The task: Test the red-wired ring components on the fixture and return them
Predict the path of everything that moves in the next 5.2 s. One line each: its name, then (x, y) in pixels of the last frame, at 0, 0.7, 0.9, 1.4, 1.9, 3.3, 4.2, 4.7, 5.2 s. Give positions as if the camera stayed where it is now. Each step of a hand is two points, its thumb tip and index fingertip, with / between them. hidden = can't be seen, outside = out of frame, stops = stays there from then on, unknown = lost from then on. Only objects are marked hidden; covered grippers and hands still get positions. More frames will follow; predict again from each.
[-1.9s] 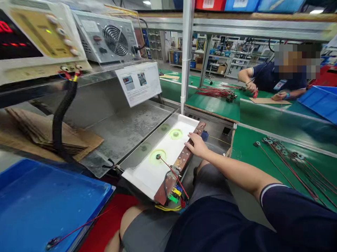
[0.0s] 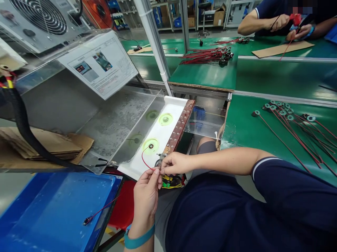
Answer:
ring component with red wire: (143, 158) (147, 160) (146, 159) (146, 159) (148, 159) (150, 159) (152, 159) (152, 157) (157, 156)
left hand: (160, 169)/(159, 170) (162, 174)/(160, 176) (162, 173)/(161, 177) (162, 173)/(161, 180) (163, 174)/(162, 181) (162, 174)/(161, 181) (159, 175)/(161, 183) (161, 174)/(161, 181) (158, 175)/(161, 180)
right hand: (160, 174)/(163, 174) (164, 164)/(164, 165) (164, 152)/(164, 153) (165, 151)/(165, 152) (165, 151)/(166, 153) (165, 152)/(165, 154) (165, 153)/(164, 155) (165, 153)/(164, 153) (160, 145)/(159, 142)

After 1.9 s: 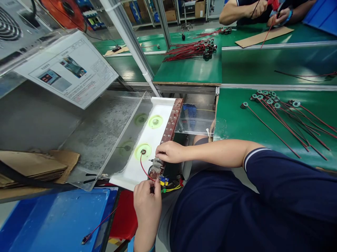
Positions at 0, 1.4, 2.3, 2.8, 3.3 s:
ring component with red wire: (142, 165) (144, 165) (146, 164) (145, 162) (151, 161)
right hand: (157, 156)/(158, 158) (157, 157)/(158, 158) (158, 158)/(157, 159) (157, 158)/(157, 158) (151, 150)/(150, 147)

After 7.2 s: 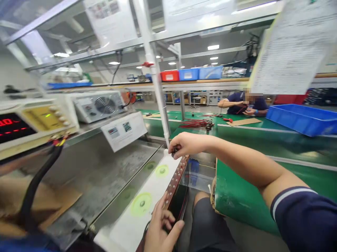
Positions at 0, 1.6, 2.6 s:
ring component with red wire: (175, 155) (126, 221) (138, 212)
left hand: (178, 218)/(165, 196) (142, 237)/(139, 243) (155, 231)/(151, 239)

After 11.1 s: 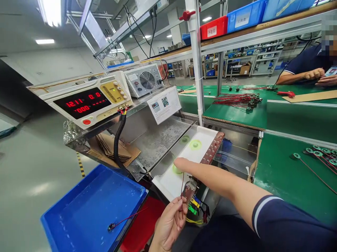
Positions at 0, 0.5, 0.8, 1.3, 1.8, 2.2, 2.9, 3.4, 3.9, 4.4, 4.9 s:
ring component with red wire: (183, 183) (171, 177) (174, 172) (179, 169) (179, 174) (179, 174) stops
left hand: (183, 199)/(185, 200) (181, 192)/(177, 190) (185, 183)/(181, 186) (196, 184)/(192, 187) (195, 191)/(192, 196) (194, 192)/(192, 196) (194, 194)/(193, 197) (194, 195)/(194, 199) stops
right hand: (182, 170)/(179, 169) (183, 164)/(183, 162) (197, 191)/(196, 186) (194, 189)/(196, 192) (194, 191)/(194, 193) (194, 194)/(194, 195) (198, 161)/(197, 162) stops

